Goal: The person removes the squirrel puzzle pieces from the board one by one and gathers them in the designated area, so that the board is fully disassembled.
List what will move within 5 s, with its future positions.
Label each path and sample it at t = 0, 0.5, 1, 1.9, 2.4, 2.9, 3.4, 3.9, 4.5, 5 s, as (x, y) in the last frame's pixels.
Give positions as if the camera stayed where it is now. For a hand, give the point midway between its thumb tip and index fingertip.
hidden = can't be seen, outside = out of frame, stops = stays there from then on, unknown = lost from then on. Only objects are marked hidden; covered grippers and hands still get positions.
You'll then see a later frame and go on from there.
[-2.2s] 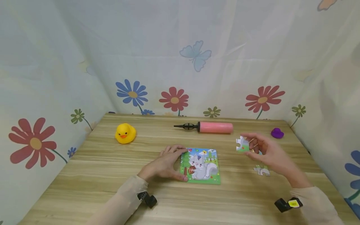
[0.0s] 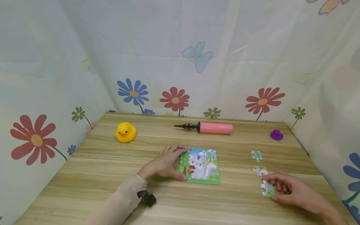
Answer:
right hand: (261, 184) (261, 184) (261, 183) (268, 157) (246, 132) (216, 130) (203, 144) (199, 155) stops

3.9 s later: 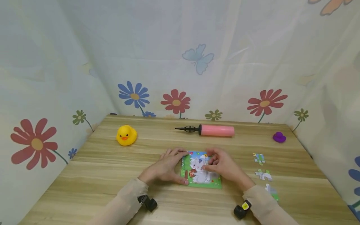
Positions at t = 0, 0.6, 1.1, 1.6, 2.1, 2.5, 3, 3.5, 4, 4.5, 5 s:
blue sky puzzle piece: (200, 157) (200, 156) (200, 156) (200, 157) (201, 156) (201, 156) (213, 147) (235, 137) (244, 142) (244, 150) (242, 154)
right hand: (200, 158) (198, 160) (198, 159) (199, 157) (199, 157) (200, 155) (211, 146) (233, 137) (240, 142) (241, 149) (238, 153)

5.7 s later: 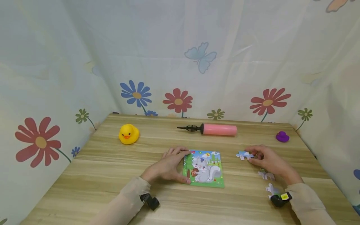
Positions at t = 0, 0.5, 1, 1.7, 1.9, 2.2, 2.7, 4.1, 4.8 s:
right hand: (241, 154) (241, 153) (241, 153) (247, 136) (246, 130) (241, 129) (226, 137) (200, 162) (198, 166)

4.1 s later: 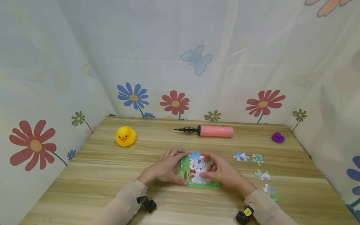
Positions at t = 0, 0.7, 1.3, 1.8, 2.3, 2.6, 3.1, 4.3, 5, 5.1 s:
squirrel face puzzle piece: (200, 168) (200, 168) (200, 167) (200, 167) (200, 167) (200, 166) (202, 161) (240, 152) (244, 165) (244, 166)
right hand: (197, 163) (195, 167) (195, 166) (196, 164) (197, 164) (197, 163) (198, 158) (235, 148) (240, 162) (239, 163)

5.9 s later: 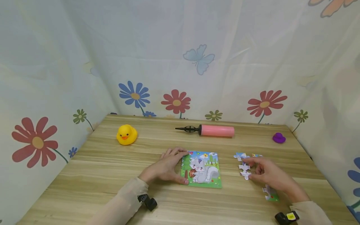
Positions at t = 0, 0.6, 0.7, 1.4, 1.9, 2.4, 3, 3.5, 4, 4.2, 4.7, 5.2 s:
right hand: (239, 167) (238, 167) (239, 167) (239, 166) (241, 162) (243, 145) (226, 143) (206, 158) (200, 171) (200, 173) stops

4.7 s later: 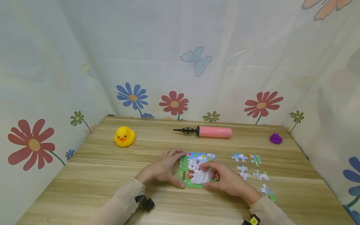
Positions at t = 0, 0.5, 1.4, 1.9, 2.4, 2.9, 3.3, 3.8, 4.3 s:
squirrel body puzzle piece: (199, 179) (199, 179) (200, 179) (202, 178) (208, 171) (226, 159) (240, 160) (246, 180) (247, 188)
right hand: (197, 175) (196, 176) (195, 178) (195, 177) (202, 170) (219, 158) (232, 160) (239, 178) (241, 184)

